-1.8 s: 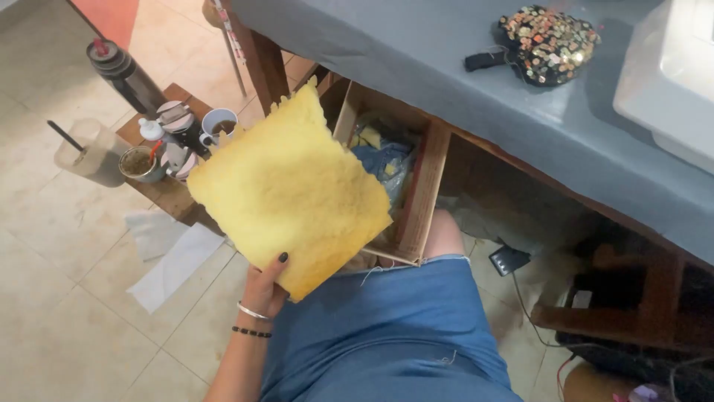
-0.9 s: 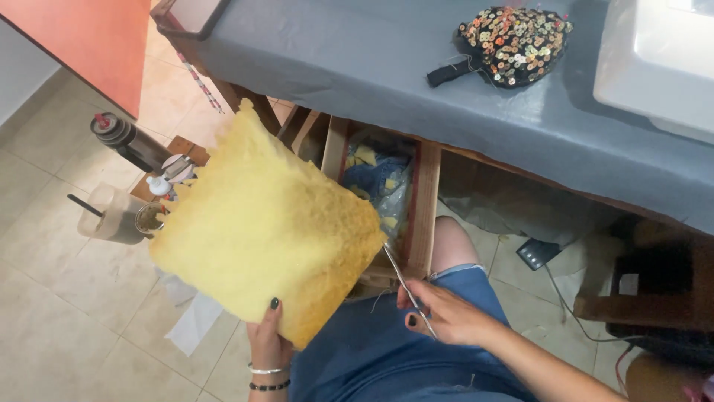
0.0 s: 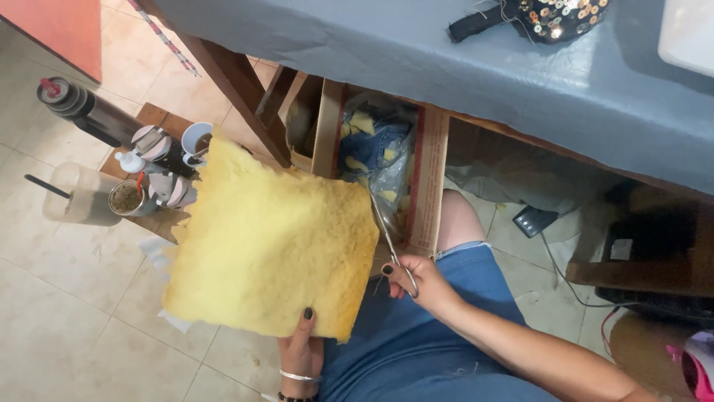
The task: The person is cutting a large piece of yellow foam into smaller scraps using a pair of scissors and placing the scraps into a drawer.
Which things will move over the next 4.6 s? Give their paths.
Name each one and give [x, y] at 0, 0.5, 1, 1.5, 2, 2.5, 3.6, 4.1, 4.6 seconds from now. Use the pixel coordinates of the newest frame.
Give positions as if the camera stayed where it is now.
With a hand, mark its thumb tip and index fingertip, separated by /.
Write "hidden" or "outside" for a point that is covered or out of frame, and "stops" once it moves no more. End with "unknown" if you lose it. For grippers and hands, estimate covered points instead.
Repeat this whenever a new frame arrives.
large yellow foam piece: [273, 248] [273, 258] [283, 255] [276, 259] [277, 257] [292, 258] hidden hidden [283, 244]
metal scissors: [392, 246] [405, 249] [394, 249] [413, 243] [429, 262] [401, 250] outside outside outside
right hand: [387, 267]/[391, 283] [405, 274]/[406, 277] [386, 266]/[398, 284] [410, 272]/[413, 279] [443, 294]/[452, 298] [397, 281]/[421, 265] outside outside outside

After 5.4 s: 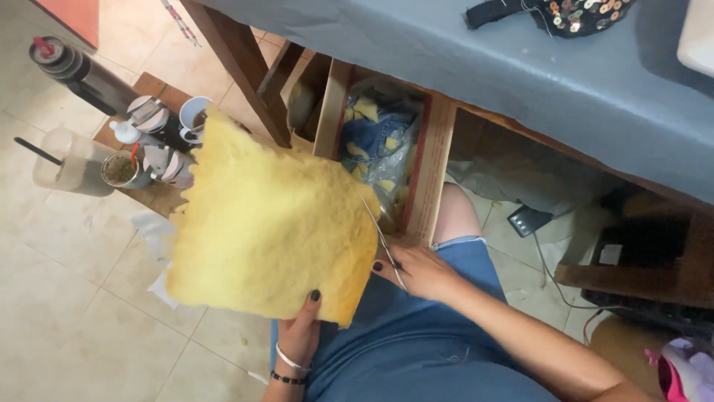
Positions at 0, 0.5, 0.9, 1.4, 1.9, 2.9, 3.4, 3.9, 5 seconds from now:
large yellow foam piece: [271, 229] [269, 228] [285, 224] [284, 224] [246, 228] [291, 206] [296, 223] [303, 258] [300, 263]
metal scissors: [385, 246] [382, 242] [398, 248] [386, 235] [422, 230] [430, 207] [447, 228] [428, 236] [417, 240]
left hand: [315, 294]/[293, 264] [302, 293]/[281, 264] [309, 296]/[292, 264] [308, 292]/[291, 262] [265, 312]/[258, 287] [250, 276]/[229, 228] [232, 267]/[215, 212] [247, 278]/[240, 260] [251, 289]/[243, 273]
right hand: [373, 266]/[390, 265] [375, 261]/[390, 284] [395, 262]/[402, 281] [376, 244]/[395, 274] [417, 248]/[419, 256] [419, 234]/[425, 236] [450, 257]/[446, 263] [420, 265]/[434, 261] [409, 267]/[433, 267]

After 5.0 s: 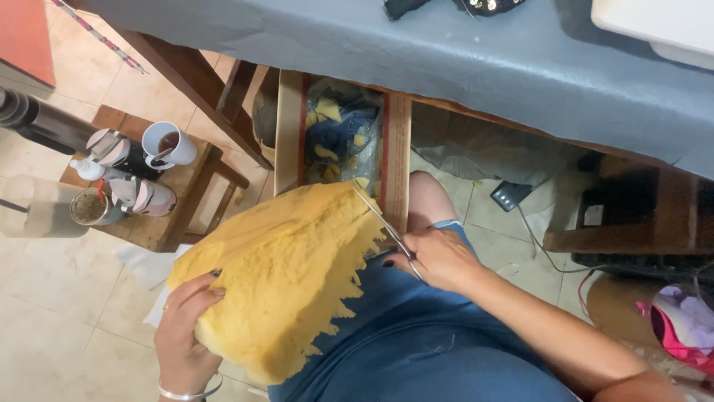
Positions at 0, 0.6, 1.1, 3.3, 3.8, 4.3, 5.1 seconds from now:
large yellow foam piece: [277, 274] [272, 278] [280, 284] hidden [246, 229] [248, 235] [249, 243]
metal scissors: [393, 232] [416, 221] [399, 225] [386, 210] [397, 197] [396, 209] [408, 194]
left hand: [230, 308]/[219, 293] [218, 310]/[204, 294] [210, 301]/[204, 281] unknown
right hand: [387, 261]/[412, 257] [416, 255]/[428, 243] [412, 267]/[417, 223] [379, 243]/[395, 228] [399, 237]/[413, 187] [387, 246]/[413, 215] [399, 227]/[419, 213]

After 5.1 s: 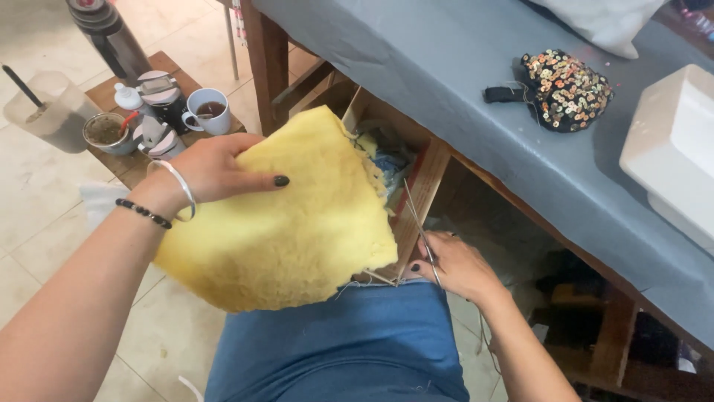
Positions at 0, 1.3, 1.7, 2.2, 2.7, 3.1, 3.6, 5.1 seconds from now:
large yellow foam piece: [288, 218] [285, 234] [287, 231] [291, 228] [285, 229] [291, 233] [294, 234] [282, 229]
metal scissors: [424, 238] [385, 248] [397, 250] [385, 258] [381, 254] [391, 257] [385, 268] [379, 249]
left hand: [288, 183]/[278, 154] [351, 220]/[335, 187] [361, 240]/[344, 193] [361, 251]/[355, 204] [359, 250]/[347, 195] [356, 262]/[364, 189] [359, 261]/[354, 203] [354, 225]/[346, 197]
right hand: [408, 262]/[425, 258] [374, 267]/[392, 275] [387, 271]/[396, 276] [370, 275]/[381, 272] [373, 277]/[383, 287] [379, 286]/[401, 274] [370, 280]/[390, 289] [371, 273]/[382, 280]

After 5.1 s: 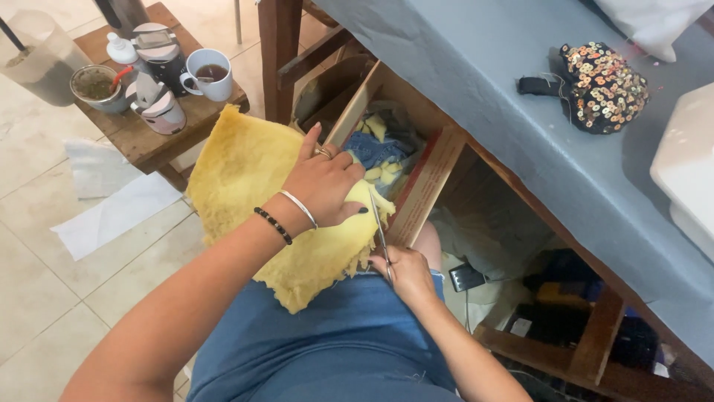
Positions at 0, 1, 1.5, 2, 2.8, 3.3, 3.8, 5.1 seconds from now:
large yellow foam piece: [284, 207] [280, 209] [283, 210] [275, 213] [287, 215] [291, 214] [292, 213] [305, 195]
metal scissors: [382, 234] [393, 241] [368, 249] [382, 239] [365, 257] [372, 258] [383, 252] [441, 268]
left hand: [361, 209]/[354, 179] [357, 225]/[346, 174] [354, 225]/[346, 182] [344, 227]/[339, 179] [341, 241]/[347, 186] [345, 245]/[353, 189] [357, 253]/[361, 193] [260, 211]/[243, 135]
right hand: [372, 259]/[382, 266] [379, 263]/[386, 267] [352, 258]/[365, 264] [369, 261]/[374, 267] [351, 270]/[363, 276] [357, 268]/[372, 278] [365, 271]/[380, 271] [443, 302]/[424, 310]

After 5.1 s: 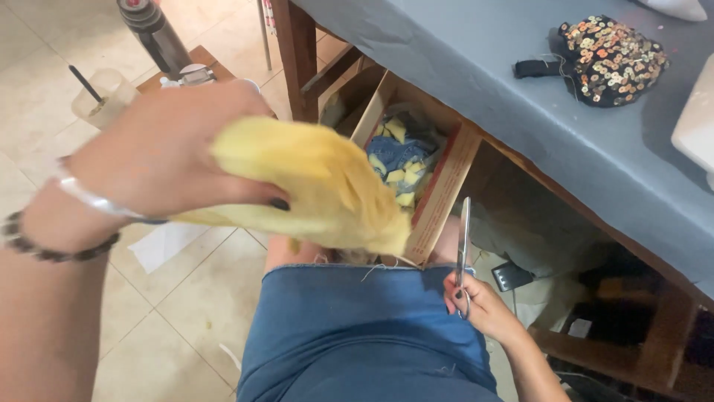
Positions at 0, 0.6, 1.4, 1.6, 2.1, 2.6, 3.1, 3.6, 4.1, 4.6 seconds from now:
large yellow foam piece: [312, 188] [327, 238] [258, 220] [254, 224] [246, 222] [259, 214] [284, 227] [299, 235] stops
metal scissors: [462, 257] [452, 267] [435, 265] [436, 254] [417, 247] [431, 269] [413, 247] [414, 255] [407, 242] [410, 240]
left hand: [275, 203]/[257, 141] [259, 260]/[263, 234] [183, 245]/[156, 226] [176, 252]/[146, 223] [177, 246]/[147, 218] [189, 240]/[160, 206] [216, 243]/[192, 206] [232, 235]/[219, 213] [244, 234]/[235, 211] [240, 236]/[229, 211]
right hand: [464, 289]/[450, 301] [446, 295]/[437, 287] [467, 286]/[433, 312] [459, 273]/[428, 296] [412, 272]/[424, 290] [440, 293]/[431, 309] [410, 272]/[412, 289] [404, 297]/[420, 265] [397, 274]/[412, 269] [400, 275]/[416, 254]

